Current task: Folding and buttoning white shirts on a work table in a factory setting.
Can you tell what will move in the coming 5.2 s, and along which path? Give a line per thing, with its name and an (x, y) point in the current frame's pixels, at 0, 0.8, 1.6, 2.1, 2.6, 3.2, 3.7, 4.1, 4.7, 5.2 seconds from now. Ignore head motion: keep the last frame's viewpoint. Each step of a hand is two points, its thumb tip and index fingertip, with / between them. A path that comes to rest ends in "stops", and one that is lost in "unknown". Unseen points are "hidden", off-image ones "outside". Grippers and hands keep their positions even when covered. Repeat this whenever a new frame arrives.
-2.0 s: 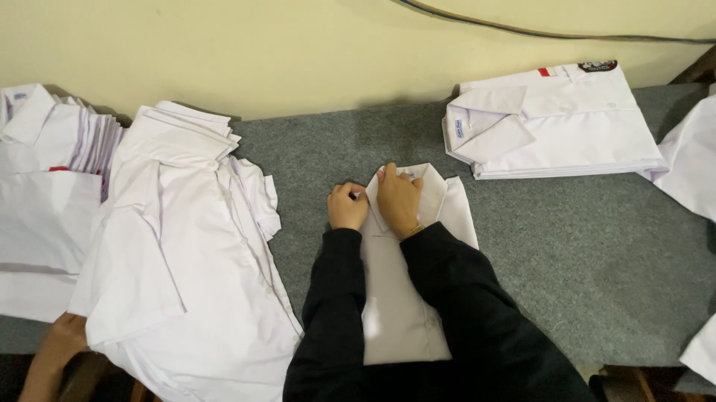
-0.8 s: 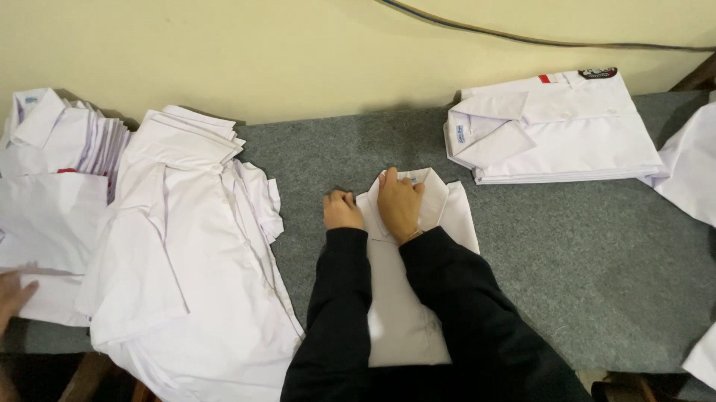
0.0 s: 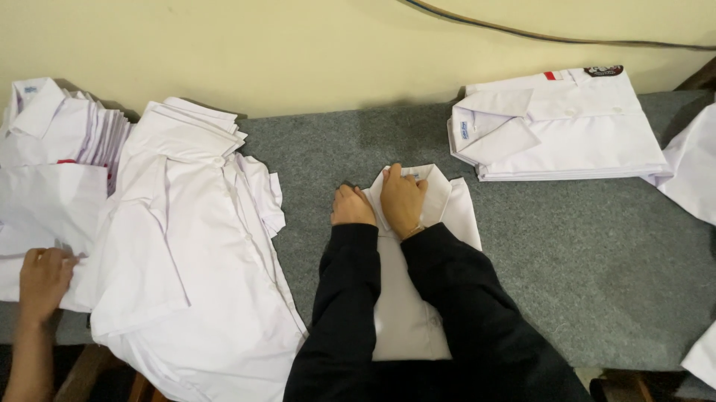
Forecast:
left hand: (355, 188)/(351, 194) (371, 186)/(364, 192) (366, 193)/(364, 192) (367, 194)/(365, 194) (367, 193)/(367, 193) (363, 192)/(365, 194) (362, 192)/(362, 195) (364, 192)/(360, 196) (360, 190)/(351, 198) (353, 191)/(349, 197)

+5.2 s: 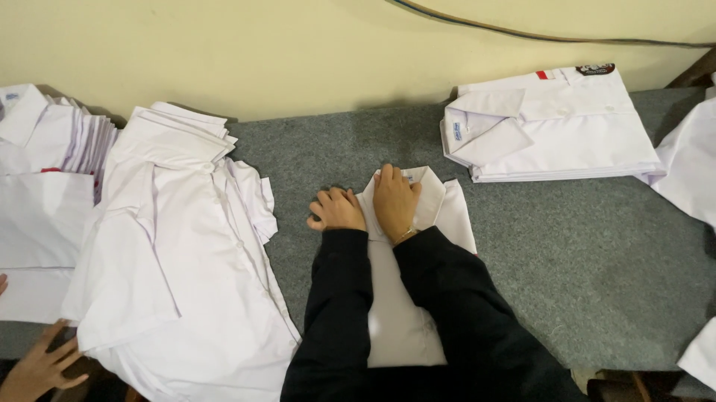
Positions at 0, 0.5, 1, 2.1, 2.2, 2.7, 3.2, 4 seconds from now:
left hand: (347, 194)/(343, 199) (365, 202)/(368, 194) (362, 221)/(367, 195) (387, 238)/(383, 210) (387, 237)/(383, 208) (389, 261)/(382, 229) stops
right hand: (376, 174)/(384, 180) (370, 182)/(378, 182) (372, 179)/(374, 177) (384, 325)/(384, 279) (393, 324)/(393, 274) (390, 391)/(377, 340) outside/(362, 355) outside/(365, 390)

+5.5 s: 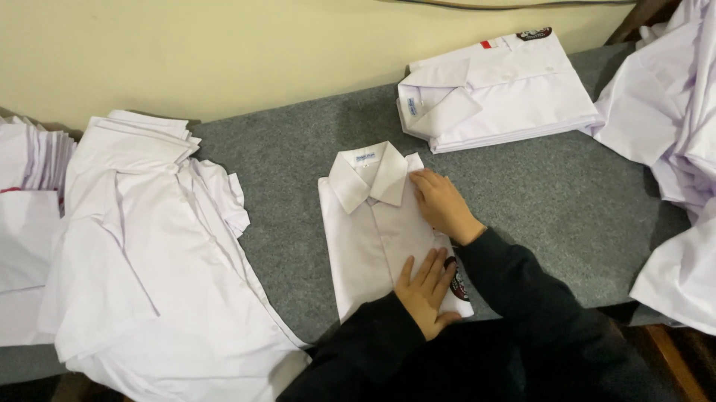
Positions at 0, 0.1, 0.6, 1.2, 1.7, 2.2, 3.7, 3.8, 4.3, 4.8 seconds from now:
left hand: (464, 314)/(453, 263) (462, 319)/(454, 263) (464, 315)/(453, 261) (459, 324)/(454, 266) (456, 326)/(461, 278) (465, 295)/(466, 294) (403, 220)/(392, 192) (403, 220)/(392, 191) (402, 221)/(391, 193) (360, 171)/(361, 157)
right hand: (417, 190)/(410, 174) (419, 192)/(408, 173) (415, 186)/(411, 164) (410, 174)/(412, 156) (412, 172)/(414, 153) (405, 229)/(411, 193) (370, 185)/(382, 158) (370, 182)/(382, 156) (364, 173)/(382, 149) (379, 171)/(374, 154)

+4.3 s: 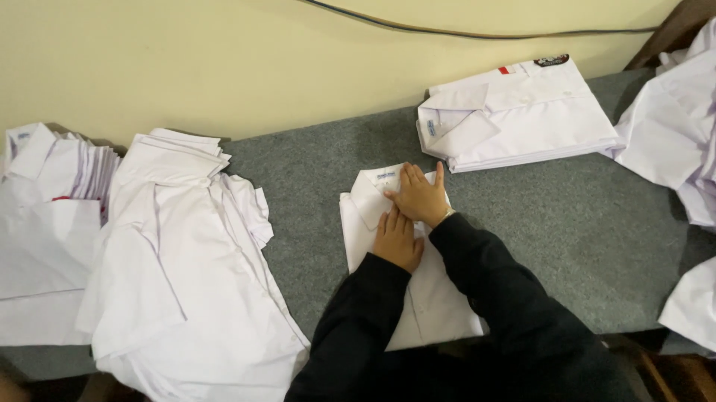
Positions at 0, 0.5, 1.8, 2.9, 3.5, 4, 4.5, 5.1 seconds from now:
left hand: (421, 238)/(410, 211) (381, 189)/(382, 175) (382, 197)/(378, 169) (407, 166)/(402, 170) stops
right hand: (384, 191)/(402, 168) (399, 189)/(394, 173) (400, 195)/(399, 165) (431, 176)/(425, 166) (428, 176)/(430, 173) (429, 171)/(433, 172) (436, 171)/(437, 170) (428, 173)/(431, 173)

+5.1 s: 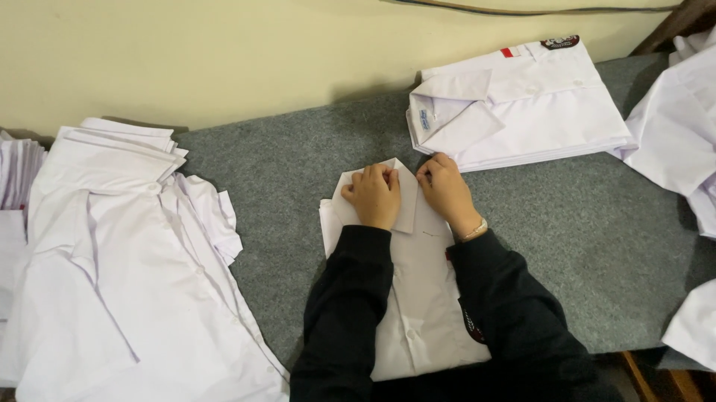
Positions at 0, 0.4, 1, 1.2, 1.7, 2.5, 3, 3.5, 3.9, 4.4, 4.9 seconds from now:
left hand: (395, 173)/(389, 176) (395, 173)/(388, 176) (395, 173)/(388, 176) (395, 173)/(387, 175) (366, 160)/(365, 151) (320, 197)/(315, 204) (363, 258)/(358, 240) (396, 268)/(398, 244) (400, 276)/(397, 244) (410, 278)/(413, 250) (413, 286)/(415, 255)
right hand: (418, 177)/(421, 177) (419, 174)/(427, 176) (431, 188)/(419, 175) (421, 212)/(416, 186) (421, 214)/(421, 179) (414, 206)/(423, 180) (403, 295)/(403, 259) (392, 310)/(393, 271) (398, 309)/(397, 271) (431, 312)/(445, 273) (432, 325)/(451, 286)

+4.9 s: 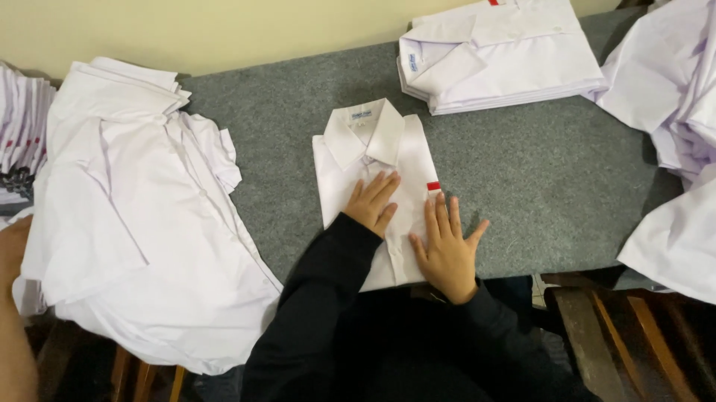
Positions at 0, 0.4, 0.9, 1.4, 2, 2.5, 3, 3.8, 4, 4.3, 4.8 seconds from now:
folded white collared shirt: (381, 198) (382, 199) (377, 200) (377, 201) (378, 198) (381, 199) (387, 203) (445, 189) stops
left hand: (396, 205)/(399, 179) (393, 267)/(380, 234) (386, 285)/(369, 255) (378, 294)/(351, 263) (395, 300)/(358, 263) (332, 284)/(324, 282) (359, 290)/(339, 286) (354, 243)/(354, 244) (364, 233)/(354, 238) (367, 229)/(355, 238) (360, 235)/(355, 238)
right hand: (411, 235)/(428, 201) (395, 285)/(399, 250) (394, 299)/(397, 257) (410, 295)/(415, 256) (401, 294)/(425, 249) (420, 307)/(406, 303) (415, 288)/(414, 275) (535, 194)/(542, 180) (414, 230)/(409, 211) (356, 211)/(361, 196) (346, 207)/(363, 199)

